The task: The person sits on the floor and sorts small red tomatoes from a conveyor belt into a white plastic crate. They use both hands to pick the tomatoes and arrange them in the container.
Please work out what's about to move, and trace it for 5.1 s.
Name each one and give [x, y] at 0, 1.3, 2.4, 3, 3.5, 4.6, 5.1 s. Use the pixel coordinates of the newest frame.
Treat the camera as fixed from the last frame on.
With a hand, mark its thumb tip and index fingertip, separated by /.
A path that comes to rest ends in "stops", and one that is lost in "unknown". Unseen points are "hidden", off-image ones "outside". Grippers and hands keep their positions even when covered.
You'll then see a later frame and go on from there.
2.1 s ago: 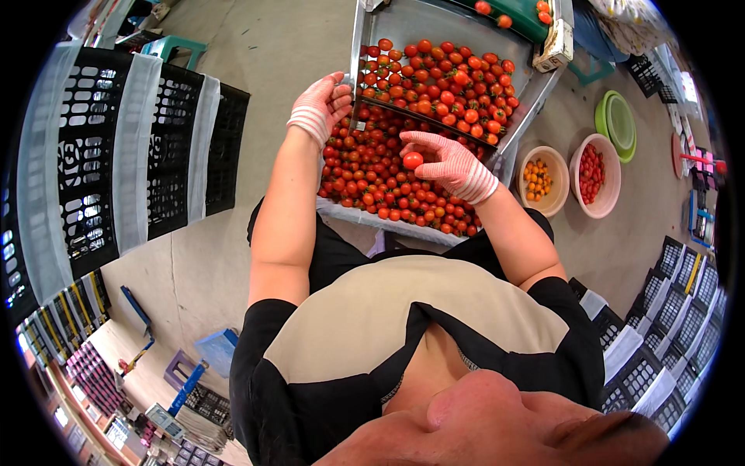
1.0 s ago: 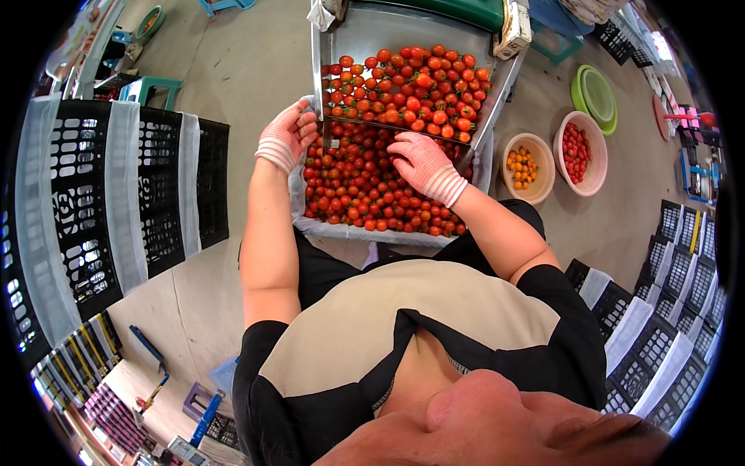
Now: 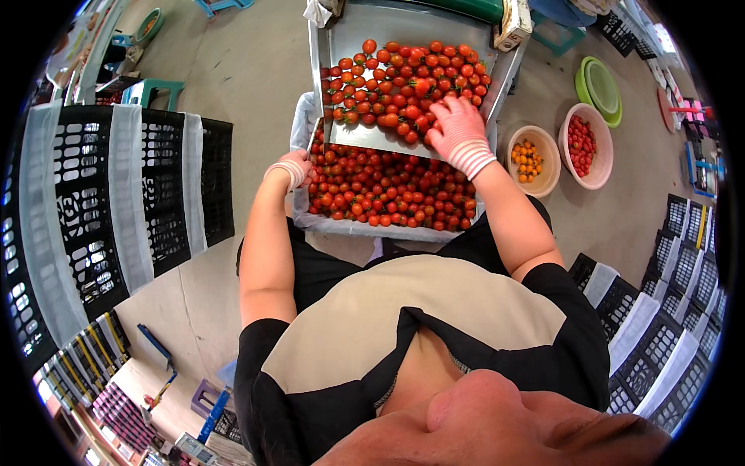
metal chute gate with lever: [387, 142] [388, 151] [392, 140] [398, 133] [392, 126] [399, 122] [399, 122]
pile of red tomatoes: [405, 89] [395, 108] [358, 132] [336, 138] hidden hidden hidden
left hand: [308, 166]/[312, 166] [316, 165]/[310, 163] [317, 165]/[313, 163] [320, 161]/[316, 162] [306, 144]/[307, 134] [377, 185]/[385, 171] [355, 196]/[346, 178]
right hand: [434, 130]/[437, 107] [423, 127]/[425, 117] [387, 152]/[384, 132] [342, 135]/[340, 117] [427, 160]/[427, 147] [443, 187]/[446, 165] [420, 244]/[420, 222]

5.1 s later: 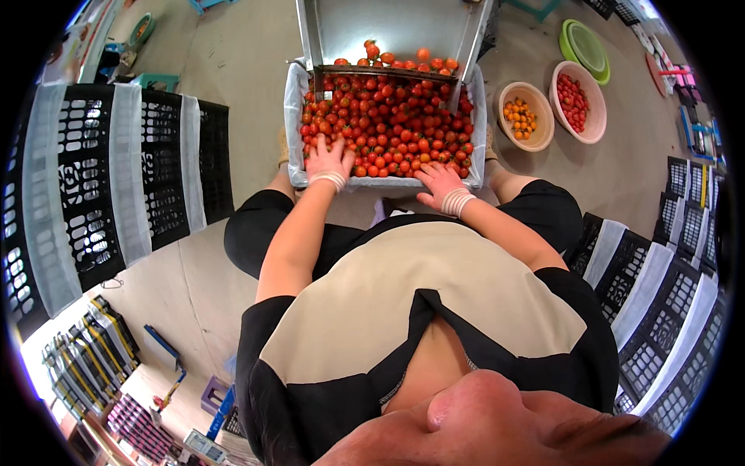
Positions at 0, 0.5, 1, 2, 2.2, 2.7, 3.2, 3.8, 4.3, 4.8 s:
small red tomato: hidden hidden hidden hidden [450, 144] [439, 162] [438, 158] [436, 160] [438, 161] [430, 161]
left hand: [351, 154]/[340, 139] [367, 172]/[366, 162] [337, 163]/[331, 154] [361, 180]/[346, 163] [360, 180]/[346, 162] [331, 164]/[324, 151] [388, 167]/[380, 155] [316, 163]/[312, 161] [326, 150]/[317, 142] [434, 174]/[433, 156]
right hand: [421, 196]/[418, 174] [467, 171]/[470, 158] [465, 160]/[476, 142] [456, 136]/[456, 130] [453, 135]/[448, 133] [449, 167]/[436, 147] [444, 156]/[438, 144] [440, 154]/[439, 142] [442, 159]/[434, 148] [442, 154]/[429, 152]

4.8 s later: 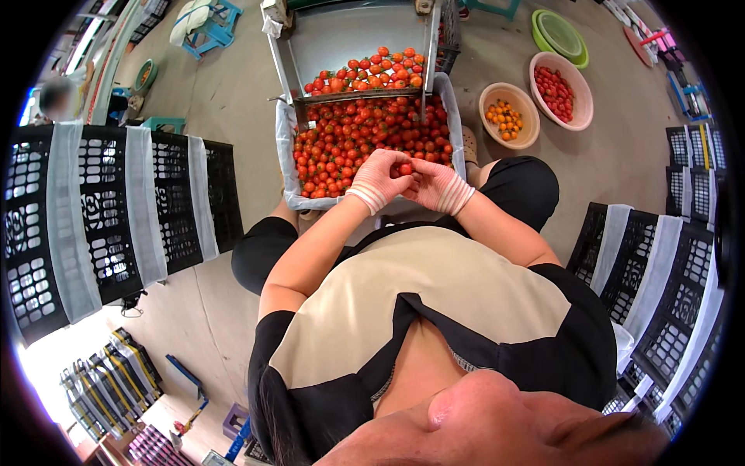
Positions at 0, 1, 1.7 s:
left hand: [410, 181]/[408, 165] [365, 375]/[357, 365] [368, 365]/[386, 350]
right hand: [415, 161]/[403, 161] [434, 118]/[431, 118] [425, 143]/[427, 127]

